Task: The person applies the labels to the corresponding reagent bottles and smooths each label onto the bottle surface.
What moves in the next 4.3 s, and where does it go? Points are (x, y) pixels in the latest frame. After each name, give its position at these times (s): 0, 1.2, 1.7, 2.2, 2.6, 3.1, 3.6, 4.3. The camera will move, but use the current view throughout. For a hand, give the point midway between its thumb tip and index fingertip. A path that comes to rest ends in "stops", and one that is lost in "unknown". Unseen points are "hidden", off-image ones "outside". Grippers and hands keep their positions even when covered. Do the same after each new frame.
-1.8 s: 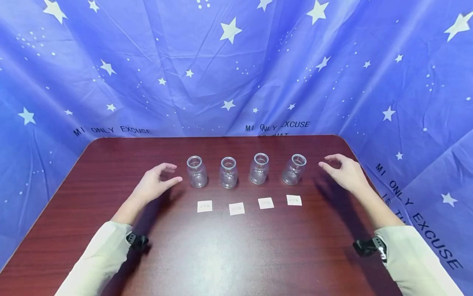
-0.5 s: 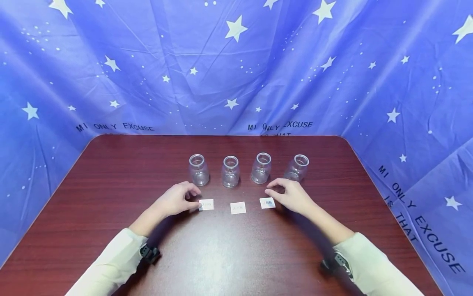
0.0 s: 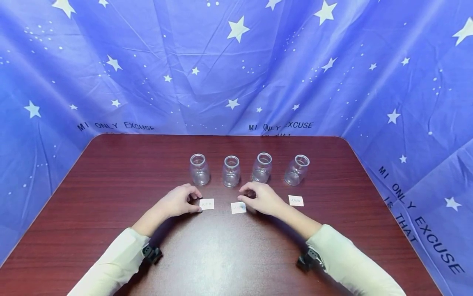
right hand: (243, 197) (213, 206) (213, 206) (214, 206) (214, 206) (214, 205) (215, 200) (214, 204)

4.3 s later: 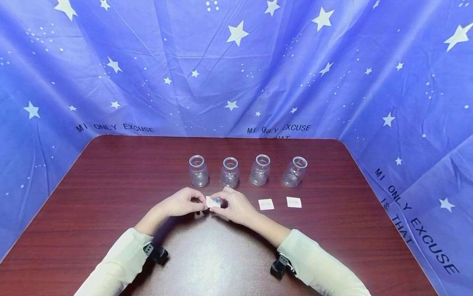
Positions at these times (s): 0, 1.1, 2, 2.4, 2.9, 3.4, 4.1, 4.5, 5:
small white printed label: (213, 201) (212, 204) (216, 199) (218, 198) (221, 194) (224, 194) stops
right hand: (213, 205) (215, 205) (223, 202) (226, 200) (229, 198) (233, 195) (238, 194) stops

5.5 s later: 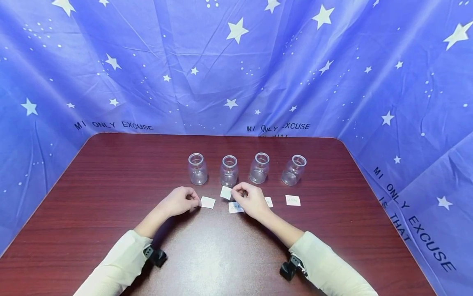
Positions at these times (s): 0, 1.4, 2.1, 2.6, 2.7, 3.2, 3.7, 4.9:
small white printed label: (226, 192) (218, 195) (219, 192) (219, 191) (219, 191) (217, 190) (207, 186) (197, 179)
left hand: (200, 205) (218, 194) (217, 193) (214, 191) (214, 191) (212, 192) (202, 189) (193, 183)
right hand: (236, 194) (225, 196) (221, 199) (228, 195) (229, 194) (227, 192) (217, 187) (206, 180)

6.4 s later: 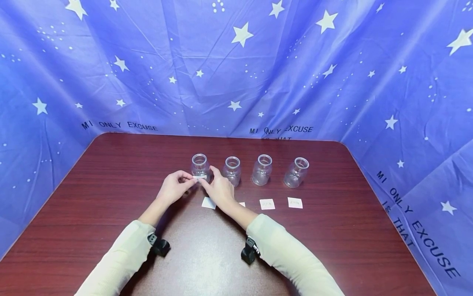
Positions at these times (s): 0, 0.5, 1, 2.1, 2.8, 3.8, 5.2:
left hand: (196, 181) (196, 175) (196, 174) (195, 177) (195, 186) (224, 199) (235, 210)
right hand: (208, 173) (208, 172) (209, 172) (210, 175) (213, 181) (235, 195) (246, 211)

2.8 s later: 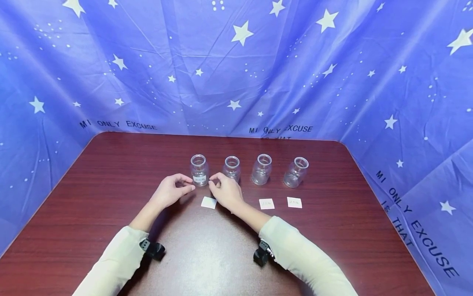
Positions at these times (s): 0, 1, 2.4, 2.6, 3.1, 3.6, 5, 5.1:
left hand: (195, 186) (224, 199) (235, 210) (235, 209) (235, 207) (235, 205) (240, 203) (240, 202)
right hand: (212, 181) (234, 195) (246, 210) (247, 209) (248, 206) (248, 201) (242, 202) (244, 202)

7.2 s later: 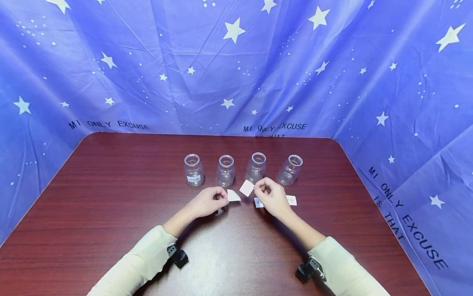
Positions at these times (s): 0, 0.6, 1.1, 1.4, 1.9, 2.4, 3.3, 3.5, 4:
small white printed label: (247, 188) (246, 190) (244, 191) (243, 192) (242, 193) (239, 191) stops
left hand: (230, 203) (229, 208) (228, 208) (227, 208) (228, 205) (233, 196) (237, 191) stops
right hand: (259, 189) (259, 191) (256, 192) (255, 193) (254, 194) (250, 193) (244, 195) (243, 196) (241, 198)

